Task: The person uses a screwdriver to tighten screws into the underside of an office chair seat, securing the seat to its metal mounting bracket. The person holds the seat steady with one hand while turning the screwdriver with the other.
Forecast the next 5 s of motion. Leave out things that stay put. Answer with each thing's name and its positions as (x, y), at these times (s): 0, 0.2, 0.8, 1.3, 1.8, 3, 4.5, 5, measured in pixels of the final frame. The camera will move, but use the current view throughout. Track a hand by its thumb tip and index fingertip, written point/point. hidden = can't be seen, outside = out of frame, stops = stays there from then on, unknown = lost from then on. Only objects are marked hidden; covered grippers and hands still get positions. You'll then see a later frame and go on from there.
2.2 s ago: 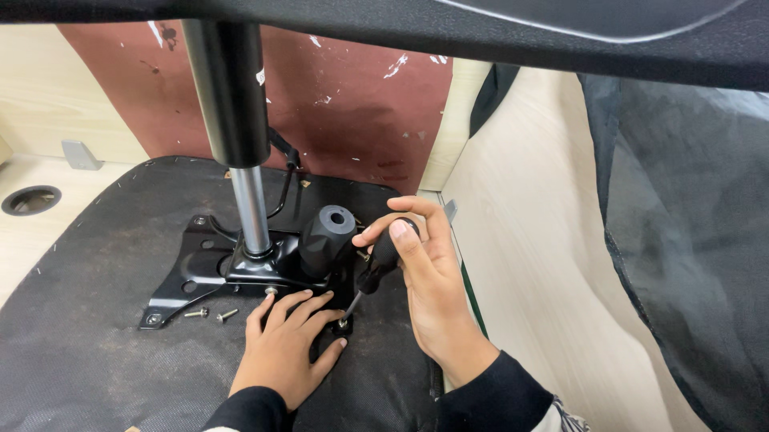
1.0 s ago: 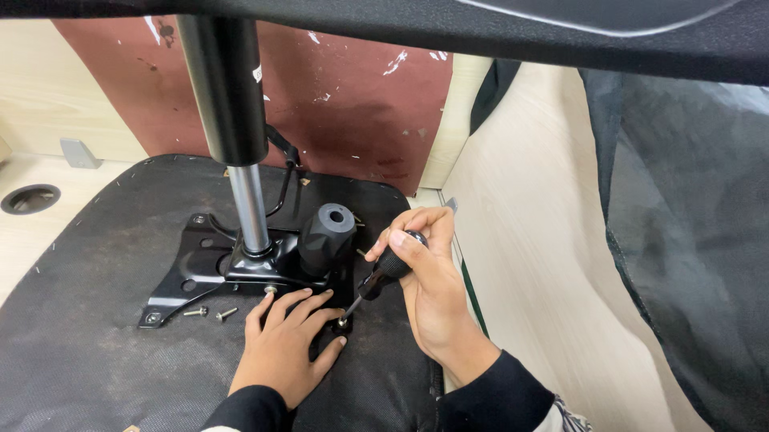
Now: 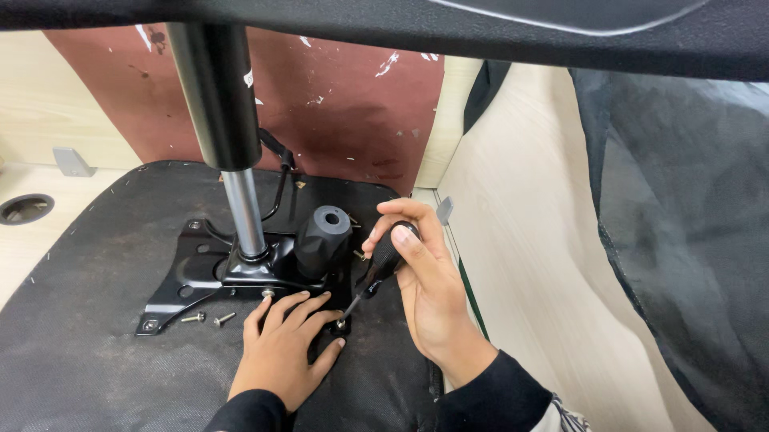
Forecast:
right hand: (402, 233)/(384, 213) (396, 234)/(396, 219) (406, 229)/(376, 217) (407, 224)/(390, 246) (401, 230)/(398, 230) (402, 228)/(384, 256) (401, 230)/(397, 232) (405, 228)/(373, 225)

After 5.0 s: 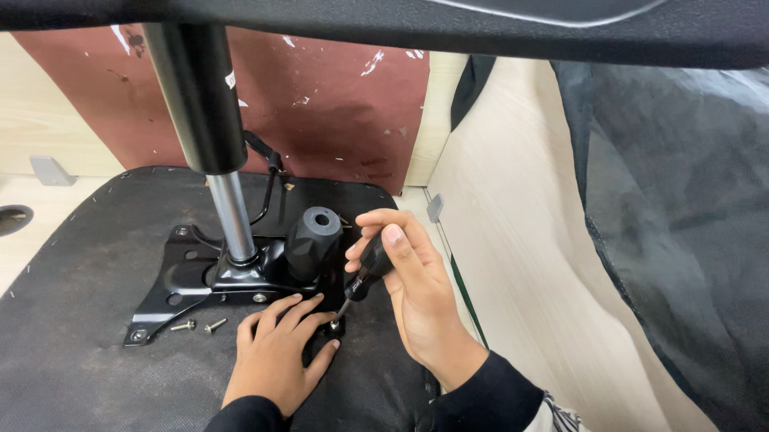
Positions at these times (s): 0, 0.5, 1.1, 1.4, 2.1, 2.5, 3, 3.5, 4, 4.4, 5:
right hand: (395, 228)/(363, 226) (393, 227)/(367, 226) (397, 230)/(370, 249) (386, 239)/(377, 236) (390, 234)/(369, 245) (384, 239)/(382, 256) (386, 240)/(389, 239) (381, 240)/(364, 235) (392, 239)/(371, 232) (400, 236)/(379, 213) (416, 234)/(392, 230)

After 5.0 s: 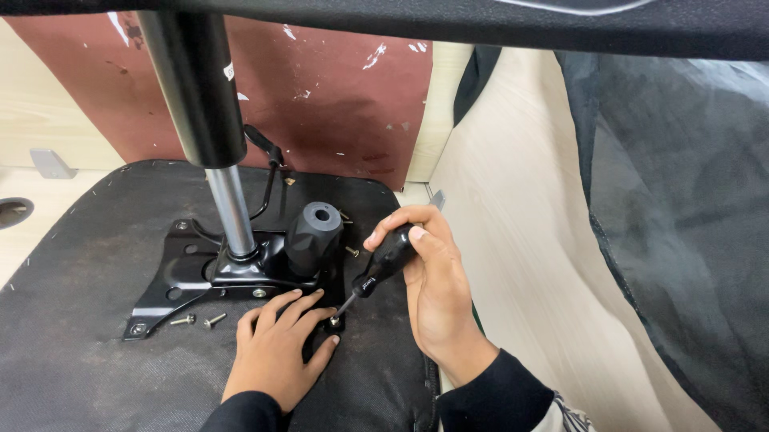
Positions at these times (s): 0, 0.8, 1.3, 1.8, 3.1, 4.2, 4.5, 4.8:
right hand: (416, 229)/(391, 225) (391, 231)/(392, 226) (398, 225)/(371, 214) (407, 226)/(389, 245) (397, 223)/(357, 214) (393, 225)/(370, 221) (407, 219)/(368, 214) (401, 221)/(375, 230)

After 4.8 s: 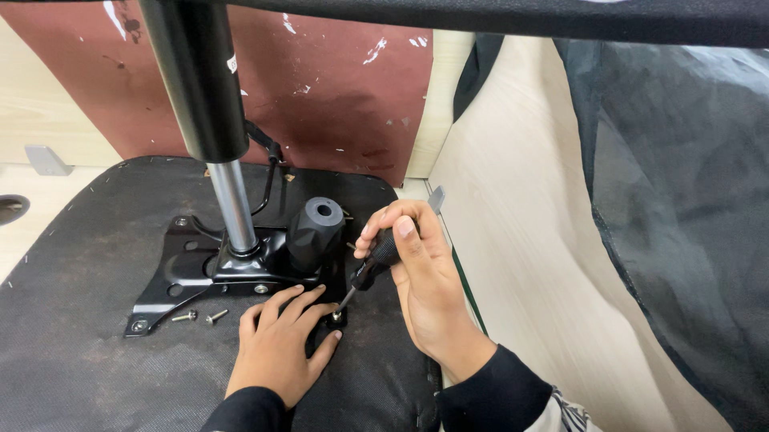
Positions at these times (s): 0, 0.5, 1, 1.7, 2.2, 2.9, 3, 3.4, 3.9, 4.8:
right hand: (405, 216)/(379, 226) (391, 227)/(381, 208) (384, 226)/(364, 211) (388, 223)/(366, 228) (382, 230)/(374, 218) (407, 226)/(378, 217) (405, 225)/(380, 223) (389, 228)/(366, 220) (400, 220)/(367, 207) (395, 221)/(381, 212)

